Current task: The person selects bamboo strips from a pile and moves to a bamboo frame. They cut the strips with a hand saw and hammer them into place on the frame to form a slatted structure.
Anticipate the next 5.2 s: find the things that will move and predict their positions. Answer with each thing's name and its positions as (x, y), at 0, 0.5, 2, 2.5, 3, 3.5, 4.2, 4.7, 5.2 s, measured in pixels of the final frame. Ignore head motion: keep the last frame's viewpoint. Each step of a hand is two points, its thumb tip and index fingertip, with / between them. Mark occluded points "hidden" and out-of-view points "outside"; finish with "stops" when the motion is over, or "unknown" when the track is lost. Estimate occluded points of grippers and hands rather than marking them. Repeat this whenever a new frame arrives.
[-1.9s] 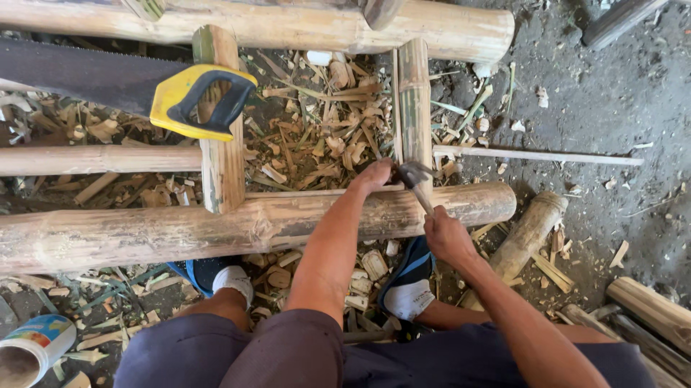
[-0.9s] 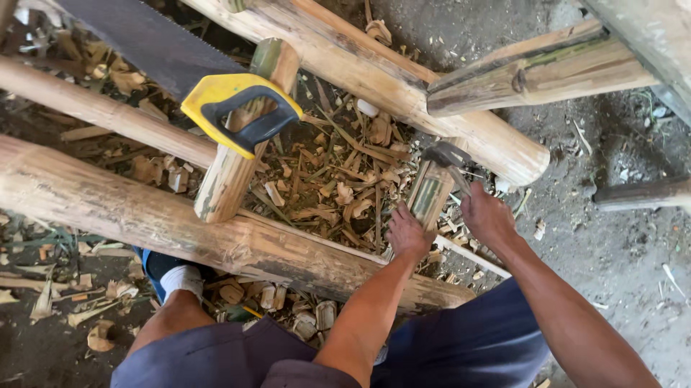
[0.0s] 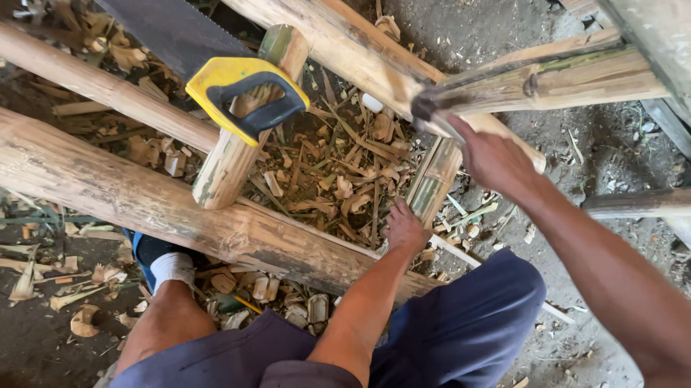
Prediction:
claw hammer with black grip: (453, 131) (429, 143) (403, 74) (417, 108) (458, 138) (438, 163) (360, 130) (373, 132) (401, 138)
left hand: (433, 235)/(396, 200) (436, 235)/(398, 202) (433, 232)/(396, 199) (434, 233)/(397, 198) (437, 235)/(396, 200) (370, 250)/(367, 246) (377, 254)/(375, 257) (380, 253)/(376, 250) (378, 255)/(371, 255)
right hand: (470, 147)/(452, 116) (422, 144)/(421, 142) (424, 105)/(406, 84) (430, 121)/(412, 105) (430, 137)/(447, 138) (435, 166)/(414, 145) (372, 146)/(353, 123) (379, 147)/(374, 134) (401, 146)/(404, 145)

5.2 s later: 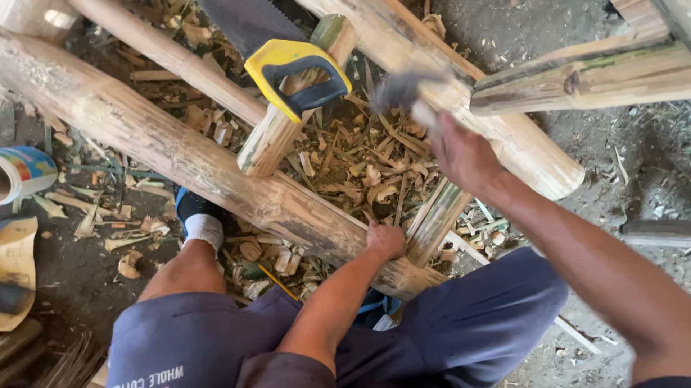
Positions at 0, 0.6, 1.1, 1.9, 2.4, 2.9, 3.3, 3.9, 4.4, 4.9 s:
claw hammer with black grip: (434, 125) (460, 175) (404, 156) (406, 152) (430, 186) (417, 223) (418, 238) (404, 253) (400, 254) (411, 250)
left hand: (398, 244)/(391, 244) (407, 244)/(393, 237) (301, 189)/(292, 164) (307, 191)/(297, 163) (368, 200)/(355, 175) (382, 199)/(366, 186) (372, 206)/(367, 205) (371, 207)/(365, 210) (372, 208)/(369, 208) (374, 213)/(375, 203)
right hand: (432, 132)/(436, 133) (446, 175)/(446, 170) (396, 168)/(389, 165) (387, 154)/(374, 148) (432, 192)/(421, 186) (411, 234)/(409, 221) (433, 259)/(423, 228) (425, 303)/(407, 255) (414, 302)/(406, 261) (427, 285)/(422, 258)

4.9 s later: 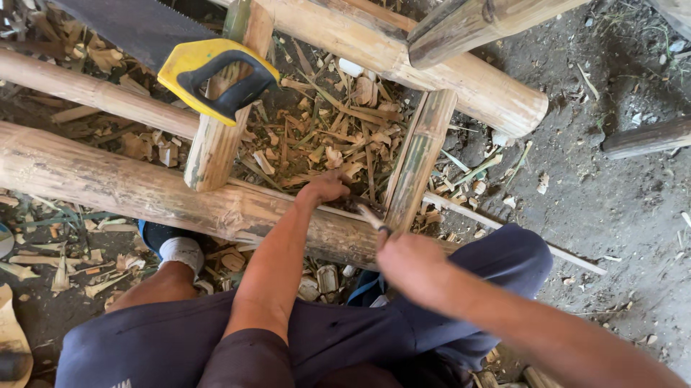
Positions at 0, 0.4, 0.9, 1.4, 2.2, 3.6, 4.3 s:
claw hammer with black grip: (379, 224) (389, 188) (405, 204) (387, 167) (387, 180) (367, 172) (423, 192)
left hand: (346, 193)/(346, 184) (345, 173)/(344, 163) (355, 162)/(349, 149) (277, 187)/(273, 186) (276, 189)/(275, 190) (279, 187)/(274, 181) (318, 181)/(310, 183)
right hand: (401, 255)/(392, 230) (426, 184)/(418, 188) (394, 202)/(377, 178) (375, 169)/(367, 167) (372, 183)/(345, 178) (357, 183)/(331, 165) (404, 194)/(414, 188)

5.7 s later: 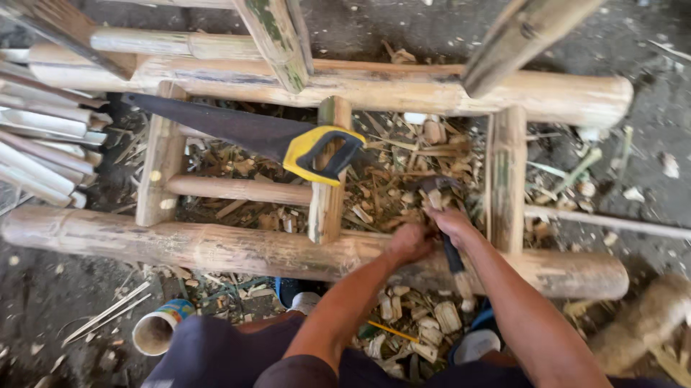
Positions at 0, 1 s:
left hand: (433, 243)/(437, 236) (461, 233)/(453, 230)
right hand: (425, 204)/(432, 210) (510, 210)/(522, 207)

